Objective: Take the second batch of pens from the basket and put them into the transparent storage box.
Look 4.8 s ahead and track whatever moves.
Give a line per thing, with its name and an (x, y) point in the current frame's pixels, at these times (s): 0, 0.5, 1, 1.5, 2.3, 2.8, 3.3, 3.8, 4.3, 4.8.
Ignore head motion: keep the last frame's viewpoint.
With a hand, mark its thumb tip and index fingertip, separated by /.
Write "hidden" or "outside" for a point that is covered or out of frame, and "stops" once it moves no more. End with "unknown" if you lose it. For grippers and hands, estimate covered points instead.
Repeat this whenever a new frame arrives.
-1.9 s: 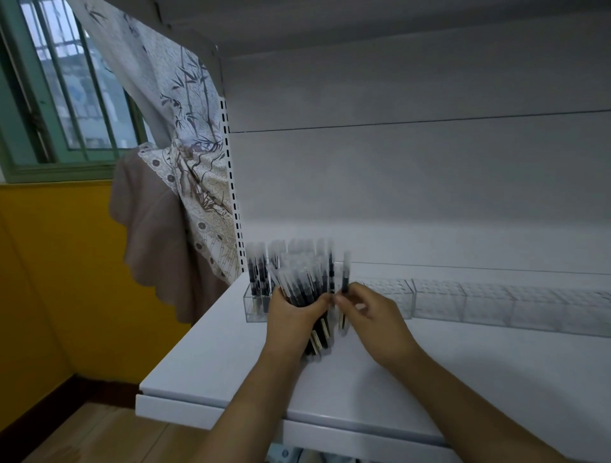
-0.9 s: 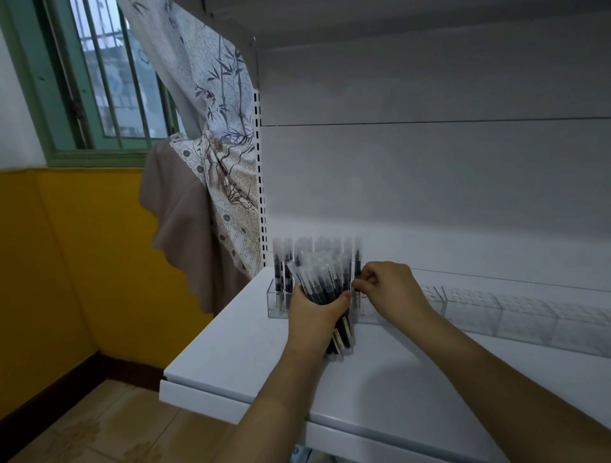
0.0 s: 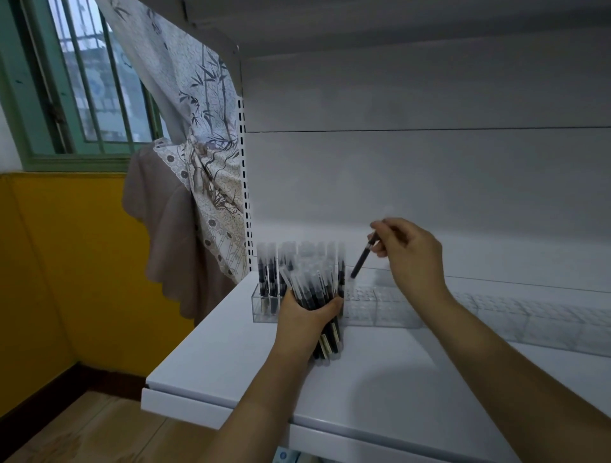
black pen with clear cap: (366, 252) (350, 278) hidden hidden hidden hidden hidden hidden hidden hidden
black pen with clear cap: hidden hidden hidden (343, 286) (358, 261) (350, 279) hidden hidden hidden hidden
black pen with clear cap: hidden hidden hidden hidden hidden hidden (339, 301) (359, 264) (355, 267) (351, 283)
left hand: (342, 298)/(318, 281) (342, 298)/(319, 282) (343, 301)/(330, 281) (347, 303)/(330, 285) (343, 300)/(322, 284) (342, 300)/(320, 284) (348, 304)/(330, 287) stops
right hand: (378, 224)/(372, 226) (348, 257)/(348, 262) (324, 280)/(331, 274) (342, 264)/(343, 263) (359, 230)/(360, 232) (344, 258)/(351, 266) (337, 283)/(340, 285) (366, 238)/(366, 240) (361, 239)/(362, 244) (354, 270)/(361, 283)

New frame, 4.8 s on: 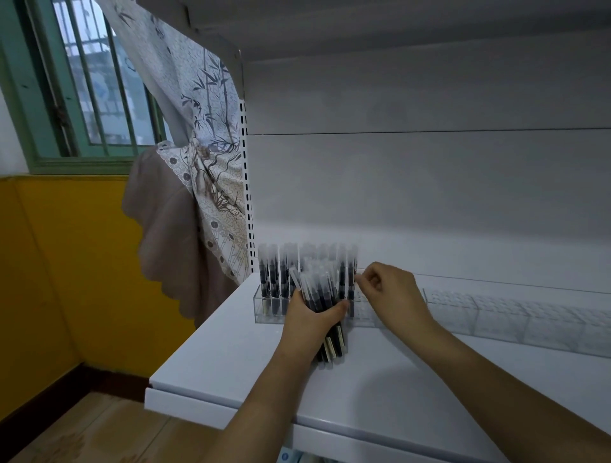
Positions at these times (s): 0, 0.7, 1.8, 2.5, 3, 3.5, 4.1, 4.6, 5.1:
black pen with clear cap: hidden (335, 299) (364, 263) (358, 276) (358, 275) (362, 275) hidden hidden hidden
black pen with clear cap: hidden hidden hidden hidden hidden hidden (343, 300) (373, 258) (362, 280)
right hand: (355, 271)/(362, 284) (327, 287)/(333, 278) (374, 244)/(373, 249) (361, 259)/(364, 257) (358, 272)/(357, 269) (367, 259)/(372, 258) (345, 276)/(345, 274) (379, 232)/(381, 236) (362, 259)/(367, 267)

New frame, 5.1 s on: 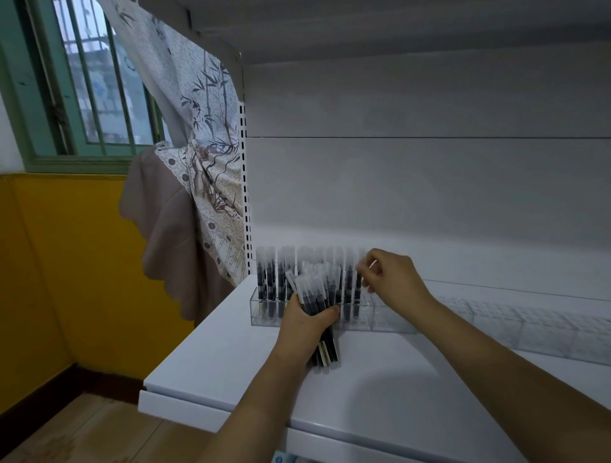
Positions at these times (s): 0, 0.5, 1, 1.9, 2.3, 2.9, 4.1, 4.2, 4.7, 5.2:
black pen with clear cap: hidden (330, 306) (368, 269) hidden hidden hidden hidden hidden hidden hidden
black pen with clear cap: hidden hidden hidden (342, 286) (384, 258) (368, 282) hidden hidden hidden hidden
black pen with clear cap: hidden hidden hidden hidden hidden hidden (378, 270) (375, 272) (369, 285) hidden
left hand: (339, 307)/(324, 292) (340, 310)/(331, 291) (338, 308)/(327, 293) (344, 313)/(337, 302) (337, 312)/(331, 306) (338, 313)/(334, 307) (331, 310)/(327, 301) (333, 310)/(327, 300) (334, 308)/(327, 298) (342, 313)/(336, 301)
right hand: (359, 262)/(364, 271) (332, 281)/(338, 288) (373, 245)/(375, 255) (350, 260)/(354, 263) (399, 231)/(401, 235) (370, 264)/(375, 271) (386, 244)/(382, 249) (381, 251)/(377, 256) (366, 274)/(374, 283) (332, 275)/(335, 274)

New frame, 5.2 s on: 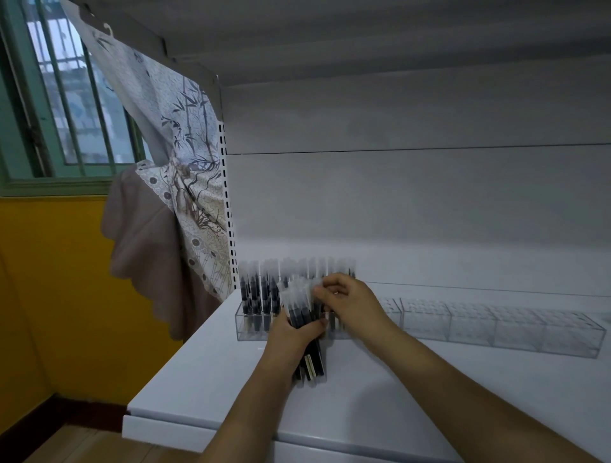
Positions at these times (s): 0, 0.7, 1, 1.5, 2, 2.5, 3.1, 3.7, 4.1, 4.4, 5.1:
black pen with clear cap: (317, 311) (351, 287) (350, 297) hidden hidden hidden hidden hidden hidden hidden hidden
black pen with clear cap: hidden hidden hidden (377, 261) (364, 276) hidden hidden hidden hidden hidden hidden
black pen with clear cap: hidden hidden hidden hidden hidden hidden (376, 257) (361, 292) hidden hidden hidden
black pen with clear cap: hidden hidden hidden hidden hidden hidden hidden hidden (329, 320) (351, 286) (362, 296)
left hand: (325, 323)/(320, 311) (322, 322)/(319, 318) (326, 321)/(321, 317) (323, 321)/(317, 316) (318, 326)/(313, 323) (325, 322)/(323, 318) (329, 320)/(318, 320) (324, 320)/(321, 321) (328, 321)/(329, 317) stops
right hand: (314, 286)/(317, 284) (352, 263)/(351, 269) (343, 278)/(353, 285) (385, 232)/(384, 246) (366, 253)/(368, 263) (325, 294)/(335, 300) (390, 228)/(386, 237) (360, 276)/(365, 285) (324, 294)/(331, 308) (359, 251)/(358, 266) (357, 280)/(369, 295)

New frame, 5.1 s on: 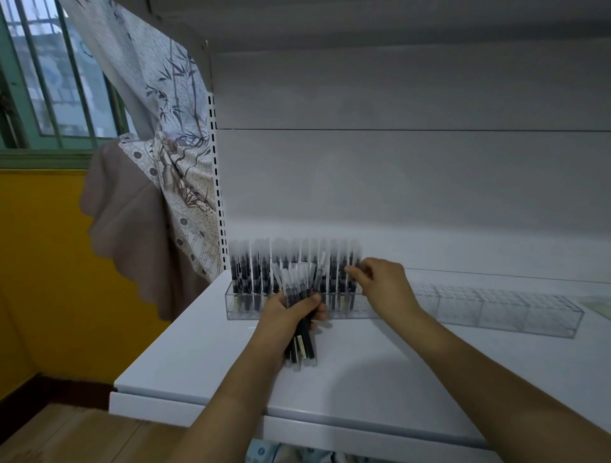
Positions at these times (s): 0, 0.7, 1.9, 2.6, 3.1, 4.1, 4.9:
bunch of black pens with clear caps: (299, 311) (297, 312) (300, 312) (301, 312) (301, 313) (299, 314) (350, 295)
black pen with clear cap: hidden hidden hidden hidden (316, 303) (361, 271) hidden
left hand: (319, 298)/(319, 299) (312, 305)/(307, 305) (321, 298)/(324, 297) (321, 295)/(319, 298) (322, 294)/(323, 297) (312, 285)/(313, 302) (375, 273)/(372, 278)
right hand: (350, 261)/(362, 276) (385, 225)/(383, 240) (362, 234)/(358, 249) (360, 259)/(372, 280) (316, 278)/(317, 282) (364, 250)/(364, 259) (373, 257)/(373, 275)

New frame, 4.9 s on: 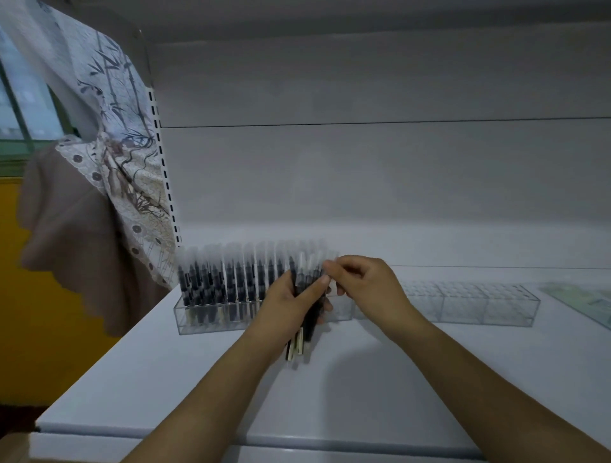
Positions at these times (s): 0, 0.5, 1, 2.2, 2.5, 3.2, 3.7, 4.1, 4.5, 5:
black pen with clear cap: (320, 293) (342, 249) (330, 274) hidden hidden hidden hidden hidden hidden hidden
black pen with clear cap: hidden hidden hidden hidden hidden (339, 260) (332, 272) (333, 277) hidden hidden
black pen with clear cap: hidden hidden hidden hidden hidden hidden hidden hidden (325, 277) (349, 256)
left hand: (327, 277)/(327, 282) (308, 270)/(315, 281) (310, 274)/(316, 280) (310, 273)/(312, 288) (316, 277)/(316, 285) (312, 275)/(314, 283) (301, 268)/(303, 286) (309, 272)/(308, 289) (314, 276)/(316, 285) (314, 277)/(307, 279)
right hand: (325, 260)/(325, 279) (354, 220)/(346, 231) (330, 251)/(332, 264) (340, 250)/(342, 257) (330, 251)/(334, 260) (359, 231)/(351, 238) (334, 251)/(333, 260) (335, 250)/(344, 271) (350, 239)/(342, 244) (364, 231)/(355, 232)

